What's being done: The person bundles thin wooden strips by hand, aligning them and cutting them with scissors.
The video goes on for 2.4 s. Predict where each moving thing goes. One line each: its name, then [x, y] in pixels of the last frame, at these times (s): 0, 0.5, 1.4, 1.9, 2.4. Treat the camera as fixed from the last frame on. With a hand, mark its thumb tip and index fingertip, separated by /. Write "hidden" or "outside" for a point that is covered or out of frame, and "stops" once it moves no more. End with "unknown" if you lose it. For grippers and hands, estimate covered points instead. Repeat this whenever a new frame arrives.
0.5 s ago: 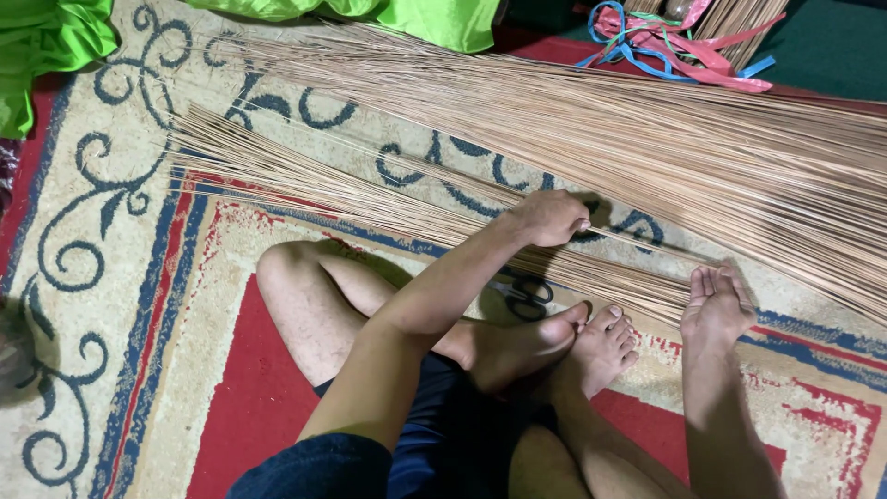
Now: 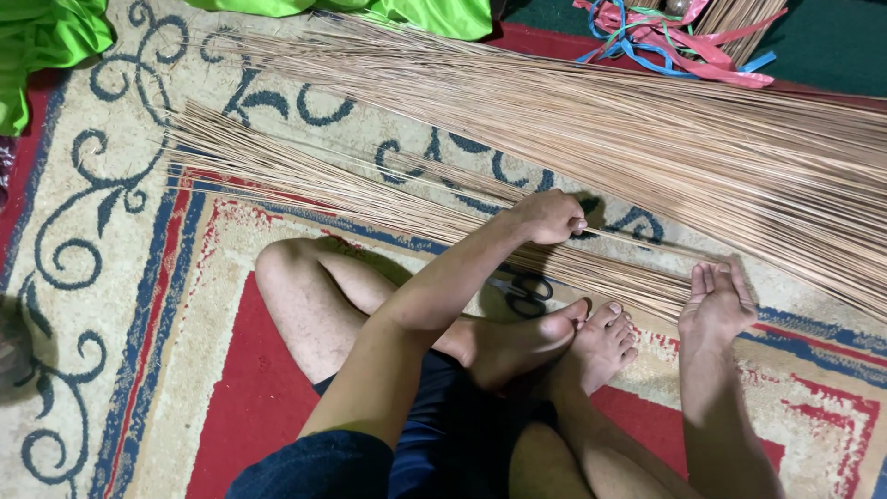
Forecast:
long thin wooden strip: [471, 191] [471, 196] [460, 191] [453, 194] [483, 202]
left hand: [575, 225]/[572, 238] [574, 226]/[573, 237] [586, 235]/[584, 243] [589, 248]/[581, 251] [574, 247]/[575, 248]
right hand: [723, 271]/[732, 256] [718, 267]/[740, 255] [640, 255]/[632, 232] [606, 263]/[605, 262] [607, 264]/[603, 260]

